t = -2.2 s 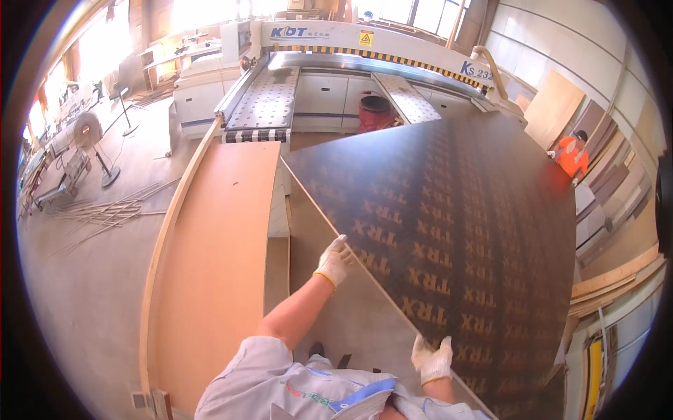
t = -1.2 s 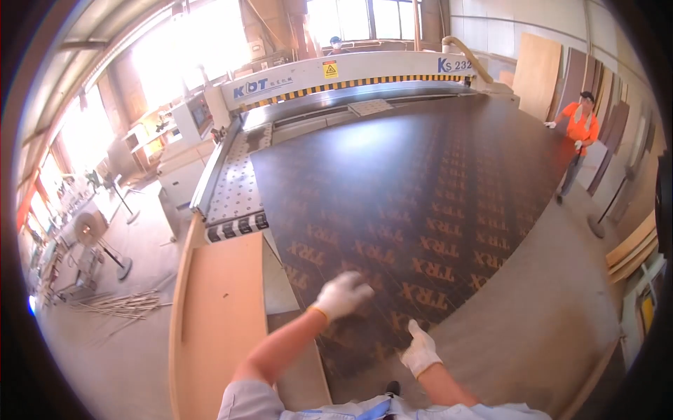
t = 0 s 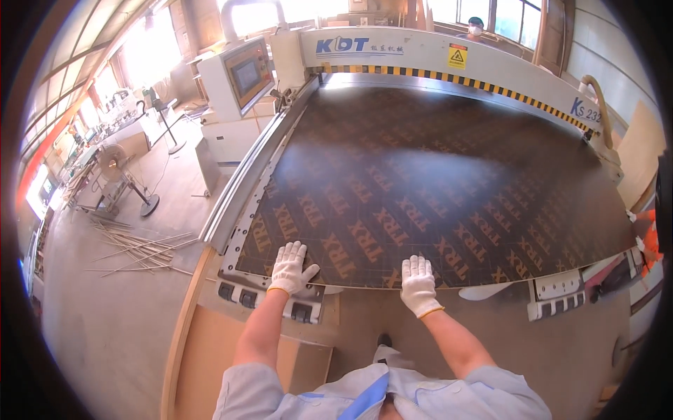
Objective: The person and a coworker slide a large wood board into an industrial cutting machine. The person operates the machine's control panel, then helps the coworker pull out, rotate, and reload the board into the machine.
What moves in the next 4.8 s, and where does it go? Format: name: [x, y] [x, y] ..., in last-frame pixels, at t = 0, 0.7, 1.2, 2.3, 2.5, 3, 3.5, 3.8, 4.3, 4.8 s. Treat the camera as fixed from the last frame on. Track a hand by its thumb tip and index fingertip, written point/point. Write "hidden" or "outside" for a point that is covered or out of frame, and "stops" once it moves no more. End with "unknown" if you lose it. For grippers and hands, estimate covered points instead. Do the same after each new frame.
large dark TRX plywood board: [442, 178] [408, 181] [383, 201] [385, 199] [382, 189] [377, 192] [376, 194] [402, 174] stops
left hand: [317, 267]/[301, 245] [286, 227]/[271, 209] [285, 233]/[268, 213] [281, 236]/[266, 214] [284, 237]/[268, 216] [287, 237]/[268, 216] [295, 228]/[270, 212] [282, 219]/[259, 202] [279, 76]/[270, 64] [261, 73]/[252, 62]
right hand: [405, 280]/[407, 260] [370, 252]/[370, 235] [374, 258]/[370, 240] [361, 264]/[355, 249] [390, 220]/[392, 195] [385, 224]/[394, 198] [386, 229]/[392, 199] [384, 233]/[394, 203] [380, 236]/[393, 207] [371, 223]/[384, 202]

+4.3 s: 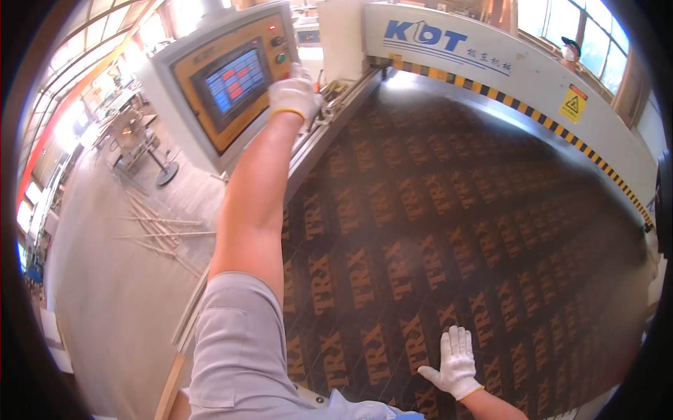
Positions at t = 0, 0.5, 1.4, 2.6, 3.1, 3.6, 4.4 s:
left hand: [317, 94]/[303, 69] [293, 78]/[281, 58] [276, 104]/[284, 81] outside outside stops

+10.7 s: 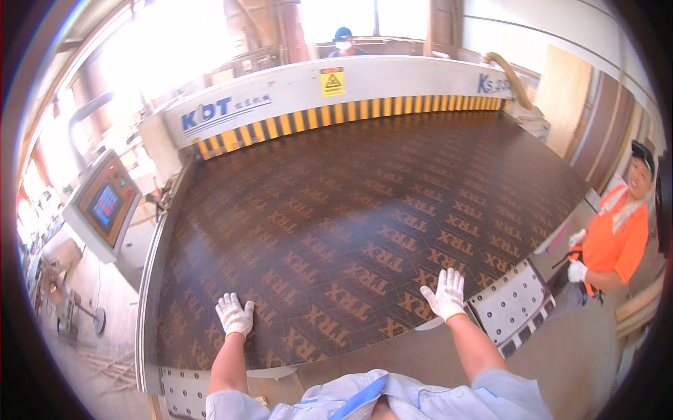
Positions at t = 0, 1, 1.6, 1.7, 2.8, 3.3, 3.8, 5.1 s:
large dark TRX plywood board: [357, 210] [357, 219] [357, 209] [357, 207] [335, 162] [319, 141] [316, 131] hidden
left hand: [251, 304]/[231, 294] [275, 339]/[252, 327] [276, 324]/[254, 314] [275, 318]/[253, 309] [262, 222]/[250, 216] [261, 192]/[249, 188] [260, 171]/[251, 167] [260, 139]/[256, 139]
right hand: [423, 288]/[446, 270] [421, 293]/[439, 271] [418, 282]/[431, 265] [416, 277]/[429, 261] [369, 197]/[380, 188] [351, 167]/[361, 159] [340, 148]/[349, 142] [330, 122]/[341, 119]

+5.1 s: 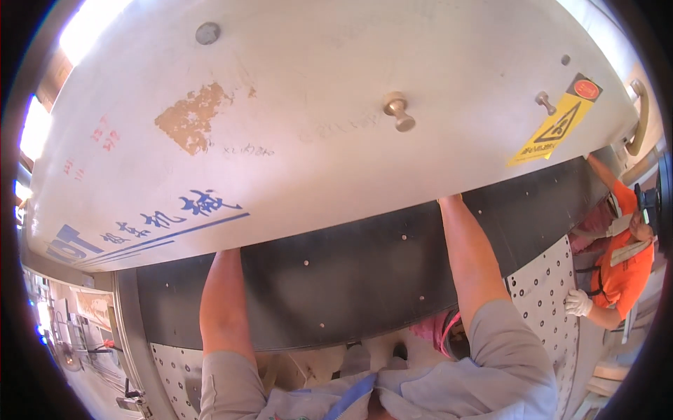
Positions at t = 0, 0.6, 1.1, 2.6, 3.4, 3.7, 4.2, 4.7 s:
right hand: [430, 148]/[454, 141] [430, 151]/[452, 141] [377, 171]/[399, 150] [509, 383]/[537, 370] [506, 411]/[536, 397] [509, 414]/[536, 394] outside/[539, 413] outside

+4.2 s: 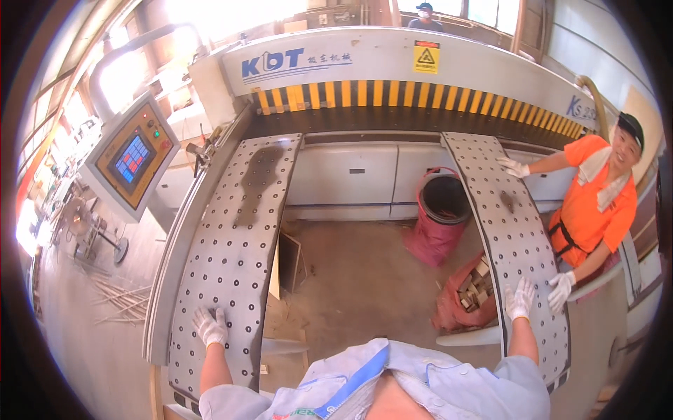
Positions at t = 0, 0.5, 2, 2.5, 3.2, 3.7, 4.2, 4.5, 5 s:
left hand: [220, 311]/[201, 308] [213, 313]/[196, 310] [227, 329]/[209, 317] stops
right hand: [508, 289]/[526, 278] [510, 340]/[531, 329] [512, 343]/[531, 333] [512, 341]/[531, 332] [511, 343]/[531, 333] [511, 343]/[530, 333] [510, 344]/[530, 334] [509, 346]/[529, 334] [519, 341]/[537, 341]

